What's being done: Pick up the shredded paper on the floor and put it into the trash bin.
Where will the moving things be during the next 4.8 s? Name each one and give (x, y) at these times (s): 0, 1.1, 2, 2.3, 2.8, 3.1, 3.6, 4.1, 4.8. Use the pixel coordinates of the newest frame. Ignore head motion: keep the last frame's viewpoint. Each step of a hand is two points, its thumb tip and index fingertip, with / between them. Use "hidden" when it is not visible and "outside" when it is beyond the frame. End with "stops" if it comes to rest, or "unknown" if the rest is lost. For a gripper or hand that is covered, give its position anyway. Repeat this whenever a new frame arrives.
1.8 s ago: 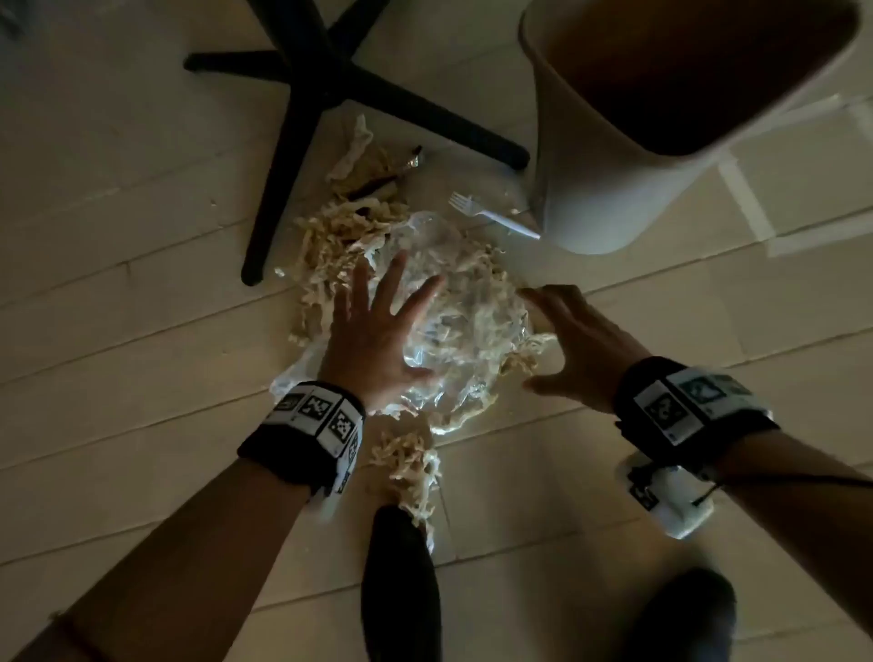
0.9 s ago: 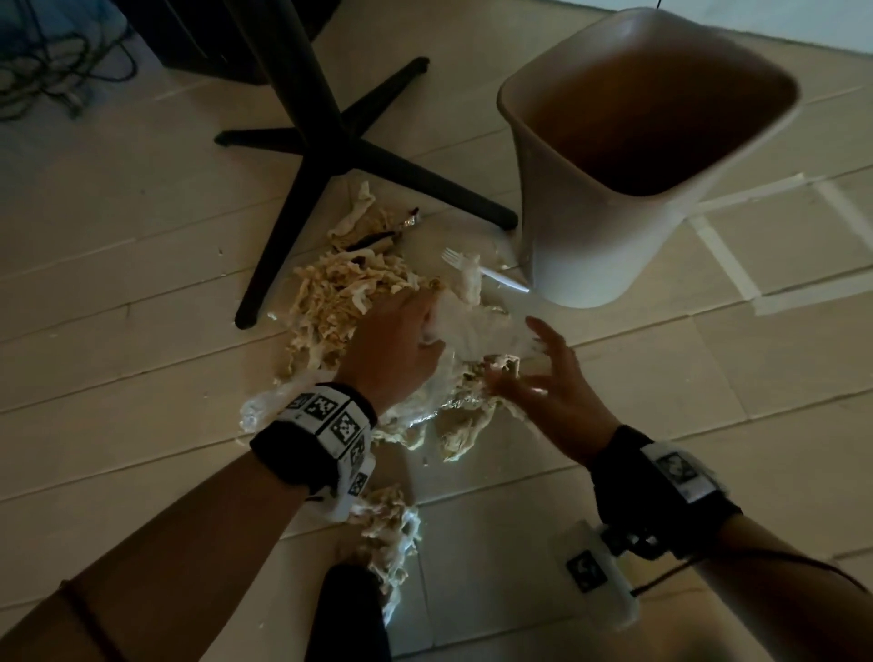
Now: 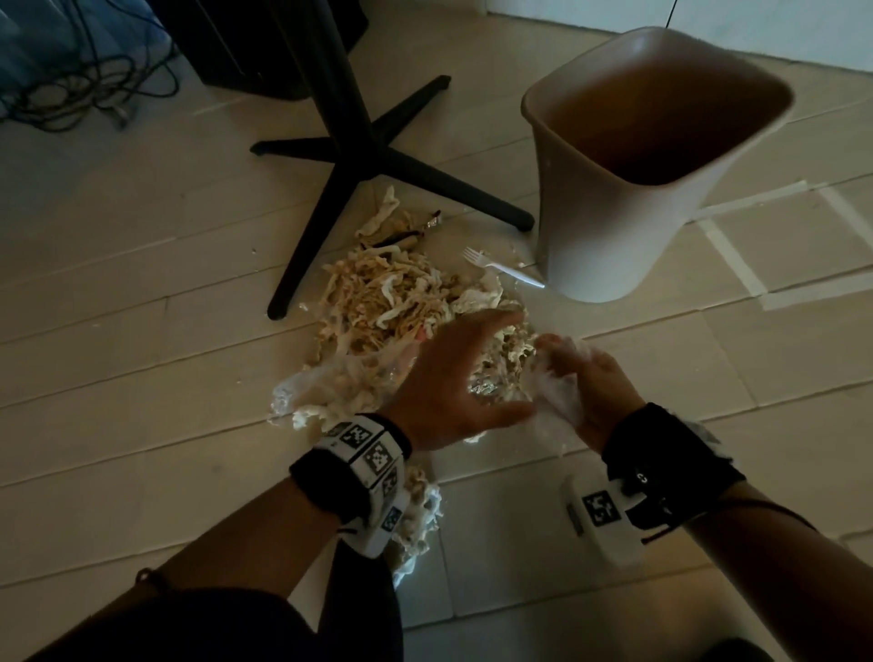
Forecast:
clear plastic wrap: (555, 389) (527, 408) (564, 381) (588, 336) (673, 52) (653, 25) (587, 133) hidden hidden
dark wrapper with paper scraps: (400, 235) (400, 235) (400, 235) (400, 235) (400, 235) (400, 235) (400, 235) (424, 222) (407, 246)
left hand: (532, 402)/(515, 314) (518, 367)/(505, 373) (572, 370)/(580, 339) (582, 356)/(546, 275) (496, 352)/(493, 317) (467, 324)/(470, 294) (410, 230)/(412, 210) (431, 219)/(405, 196) (421, 266)/(412, 261)
right hand: (540, 346)/(536, 350) (528, 328)/(483, 355) (553, 340)/(538, 348) (598, 282)/(579, 291) outside/(670, 1) outside (597, 112)/(596, 98) (627, 152)/(584, 133) (595, 280)/(566, 257)

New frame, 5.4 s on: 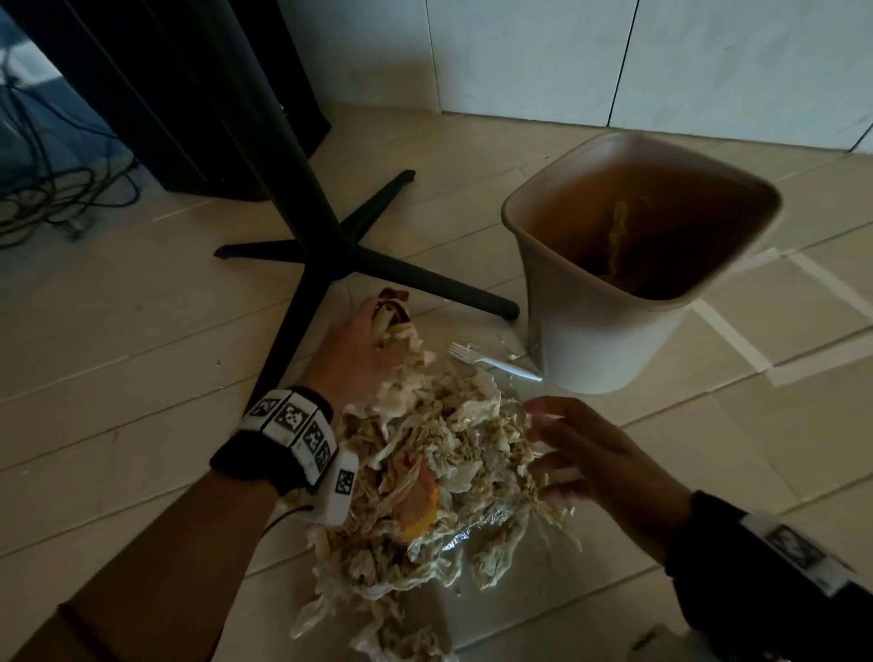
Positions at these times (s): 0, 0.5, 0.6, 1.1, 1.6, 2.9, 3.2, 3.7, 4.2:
dark wrapper with paper scraps: (393, 317) (538, 441) (546, 448) (591, 415) (698, 201) hidden hidden hidden hidden
small clump of shredded paper: hidden hidden hidden hidden hidden hidden (495, 425) (536, 408) (585, 459)
left hand: (407, 343)/(397, 324) (554, 471)/(554, 419) (565, 479)/(561, 419) (608, 458)/(591, 414) (546, 438)/(547, 398) (505, 476)/(520, 394) (488, 435)/(500, 418) (568, 412)/(555, 405) (610, 505)/(595, 417)
right hand: (535, 417)/(521, 408) (530, 397)/(506, 447) (540, 407)/(502, 440) (550, 416)/(546, 404) (607, 210)/(615, 205) (642, 260)/(645, 218) (677, 368)/(658, 348) (581, 392)/(543, 397) (565, 467)/(554, 452)

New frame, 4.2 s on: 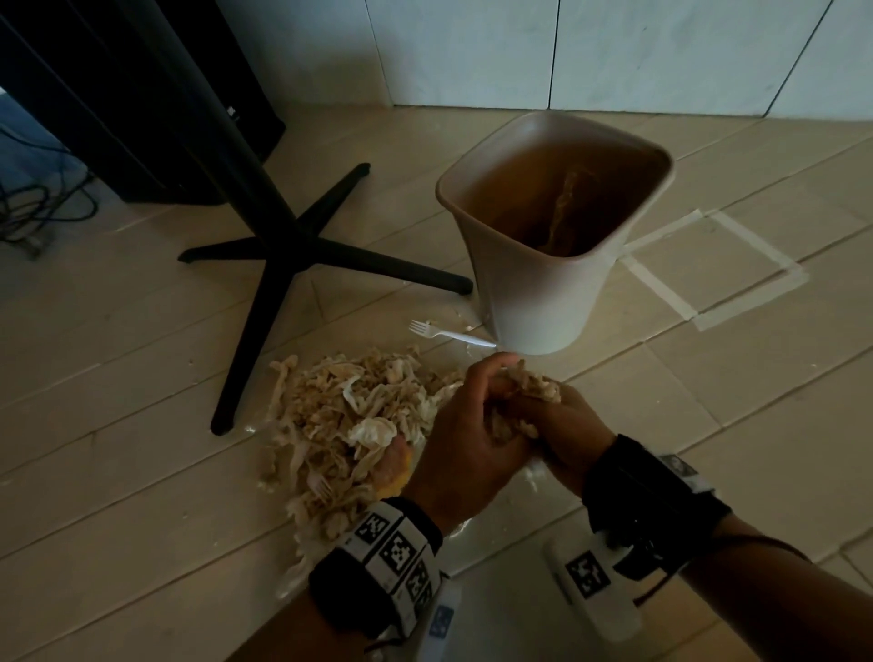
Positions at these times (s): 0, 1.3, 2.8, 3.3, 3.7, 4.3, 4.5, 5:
orange wrapper with shredded paper: (394, 468) hidden (505, 435) (517, 397) (526, 379) (544, 376) (527, 385) (537, 376)
small clump of shredded paper: (521, 400) (555, 203) (559, 241) stops
left hand: (536, 430)/(517, 357) (453, 444)/(449, 383) (511, 394)/(494, 340) (513, 415)/(512, 362) (496, 388)/(493, 381) (520, 419)/(531, 399) (498, 387)/(508, 388) (532, 385)/(519, 361)
right hand: (501, 406)/(490, 394) (504, 223)/(526, 150) (474, 385)/(460, 369) (508, 362)/(494, 346) (498, 383)/(486, 365) (533, 378)/(529, 347) (508, 392)/(486, 372) (506, 383)/(496, 356)

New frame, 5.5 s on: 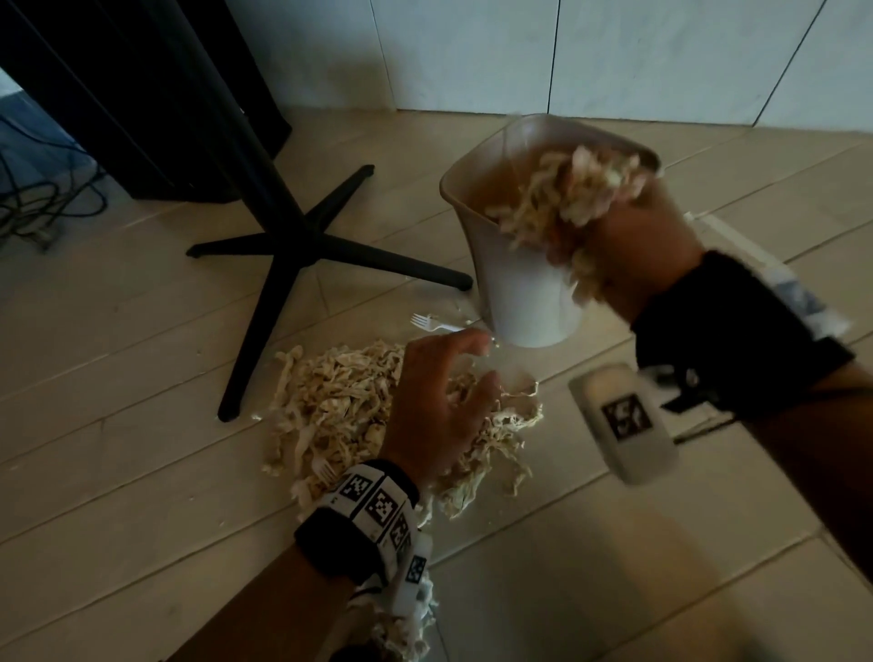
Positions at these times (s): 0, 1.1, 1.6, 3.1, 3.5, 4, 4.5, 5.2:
orange wrapper with shredded paper: (576, 202) (543, 229) (543, 229) (543, 229) (543, 229) (543, 229) (543, 229) hidden
wad of shredded paper: hidden (375, 367) (365, 342) (507, 358) (506, 387) (519, 369) (527, 366) (517, 273)
left hand: (498, 376)/(486, 344) (380, 386)/(362, 351) (360, 347)/(352, 327) (500, 400)/(492, 368) (510, 386)/(495, 347) (519, 378)/(498, 319) (528, 410)/(508, 391) (499, 361)/(479, 333)
right hand: (557, 210)/(549, 200) (490, 179)/(479, 120) (465, 283)/(448, 278) (511, 330)/(484, 339) (493, 339)/(476, 357) (495, 363)/(489, 344) (516, 353)/(523, 356) (490, 297)/(486, 270)

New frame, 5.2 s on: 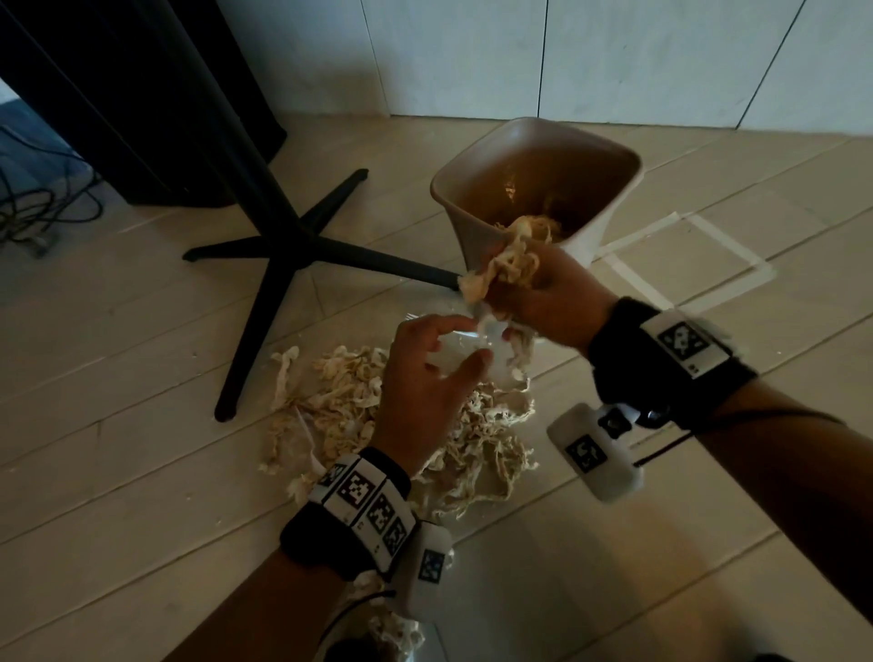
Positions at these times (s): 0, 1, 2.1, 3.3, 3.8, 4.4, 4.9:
white plastic fork: (457, 329) (460, 325) (518, 426) (563, 351) (573, 203) hidden hidden
wad of shredded paper: (505, 269) (539, 230) (539, 230) (539, 230) hidden hidden hidden
stringy bunch of shredded paper: hidden hidden (503, 464) (534, 405) (554, 281) hidden hidden
left hand: (488, 352)/(469, 326) (453, 344)/(446, 317) (506, 469)/(509, 408) (532, 412)/(517, 353) (471, 393)/(483, 379) (460, 424)/(475, 417) (434, 359)/(445, 352)
right hand: (478, 291)/(474, 265) (526, 191)/(531, 137) (530, 441)/(509, 423) (526, 359)/(511, 385) (541, 221)/(533, 264) unknown

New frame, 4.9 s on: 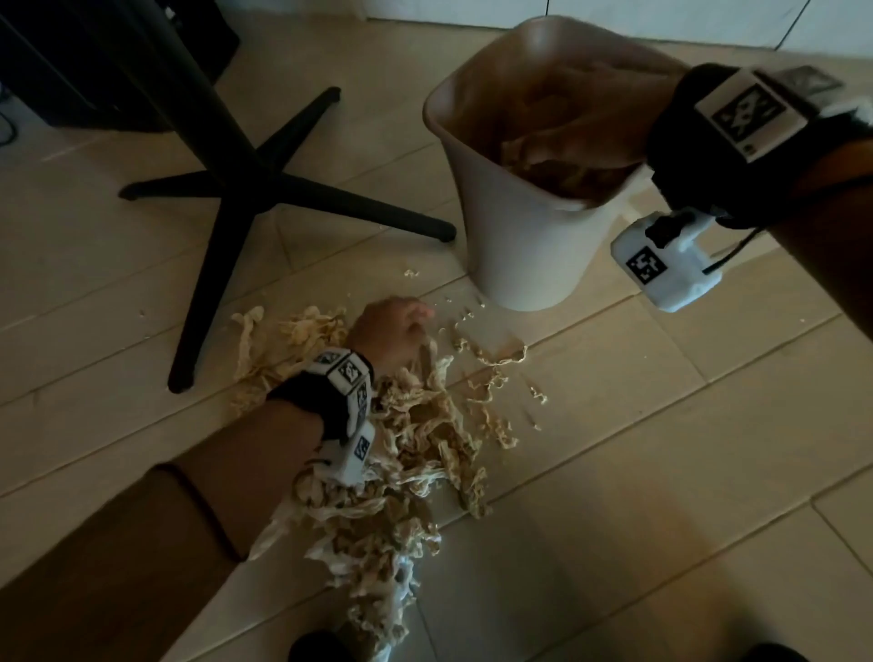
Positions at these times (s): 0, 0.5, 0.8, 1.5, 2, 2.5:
handful of shredded paper: hidden hidden hidden hidden (443, 419) (469, 453)
left hand: (419, 327)/(433, 318) (452, 317)/(434, 294) (467, 392)/(459, 366) (477, 355)/(482, 331) (406, 326)/(405, 307) (477, 497)/(476, 411)
right hand: (514, 142)/(535, 82) (583, 244)/(556, 244) (510, 374)/(509, 338) (512, 428)/(505, 399) (476, 468)/(474, 436) (485, 491)/(472, 448)

